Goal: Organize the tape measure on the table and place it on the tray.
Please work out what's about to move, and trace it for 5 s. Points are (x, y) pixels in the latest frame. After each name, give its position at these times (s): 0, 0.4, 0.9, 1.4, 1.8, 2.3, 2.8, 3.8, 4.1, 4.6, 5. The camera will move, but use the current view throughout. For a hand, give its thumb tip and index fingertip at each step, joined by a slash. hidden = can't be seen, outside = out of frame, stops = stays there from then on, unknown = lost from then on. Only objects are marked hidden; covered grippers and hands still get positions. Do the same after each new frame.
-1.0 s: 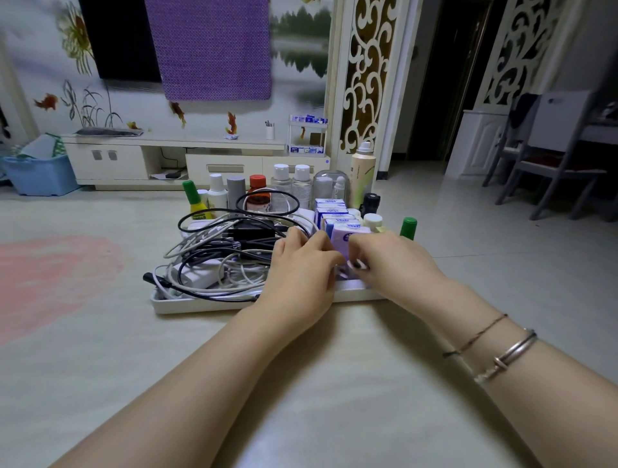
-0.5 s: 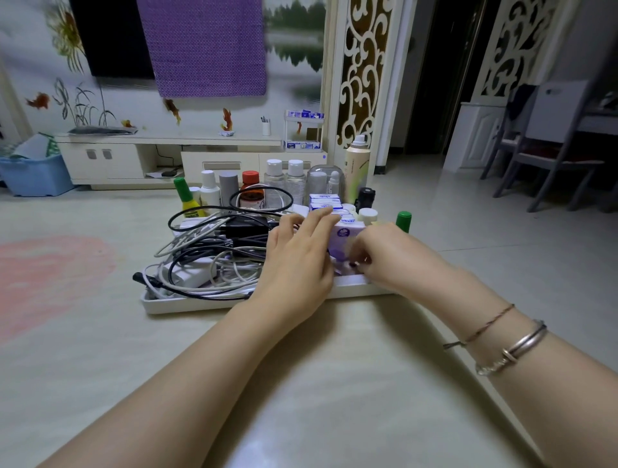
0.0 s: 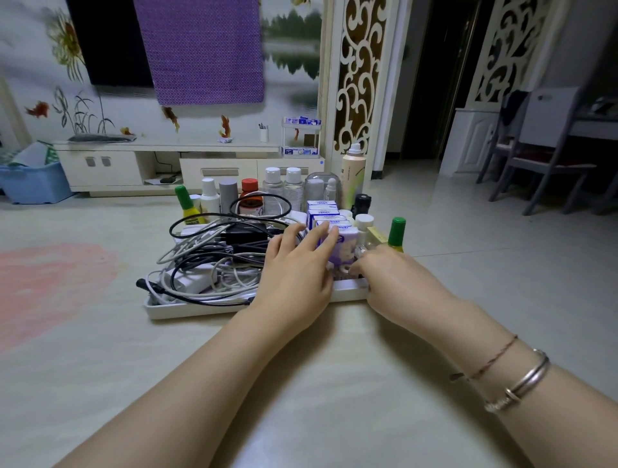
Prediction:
white tray of bottles and cables: (278, 268) (278, 268) (278, 265) (280, 266) (279, 258) (274, 230) (274, 214) (272, 215) (271, 216) stops
yellow bottle with green cap: (395, 243) (395, 243) (395, 243) (395, 243) (395, 243) (395, 243) (395, 243) (395, 243) (395, 243) (395, 243) (336, 202)
left hand: (331, 259)/(335, 220) (316, 260)/(325, 225) (249, 316)/(236, 282) (240, 299)/(228, 286) (240, 289)/(230, 278) (241, 253)/(231, 246) (243, 235)/(236, 226) (241, 232)/(234, 227) (238, 234)/(231, 229) (232, 238)/(225, 232) (233, 237)/(225, 232)
right hand: (374, 270)/(352, 272) (377, 267)/(348, 261) (365, 294)/(352, 251) (373, 291)/(351, 244) (366, 280)/(347, 255) (341, 247)/(326, 227) (330, 231)/(317, 214) (318, 228)/(320, 218) (321, 231)/(319, 219) (317, 231)/(316, 221) (315, 232)/(316, 220)

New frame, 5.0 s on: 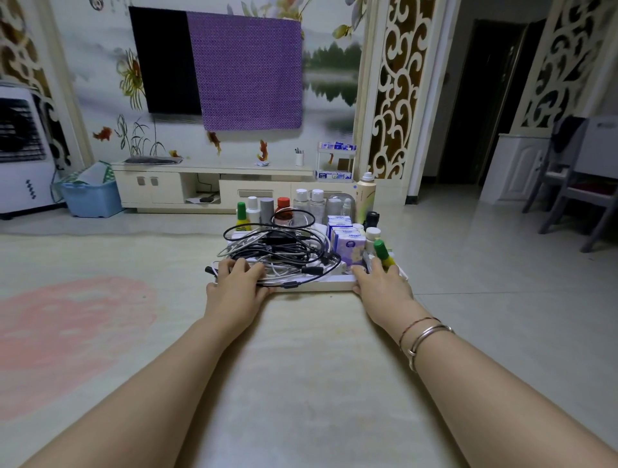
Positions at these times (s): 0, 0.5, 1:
yellow bottle with green cap: (386, 260) (384, 250) (373, 265)
left hand: (271, 282)/(263, 275) (273, 284)/(263, 274) (317, 270)/(320, 256)
right hand: (356, 281)/(357, 267) (368, 281)/(363, 257) (373, 263)/(366, 252)

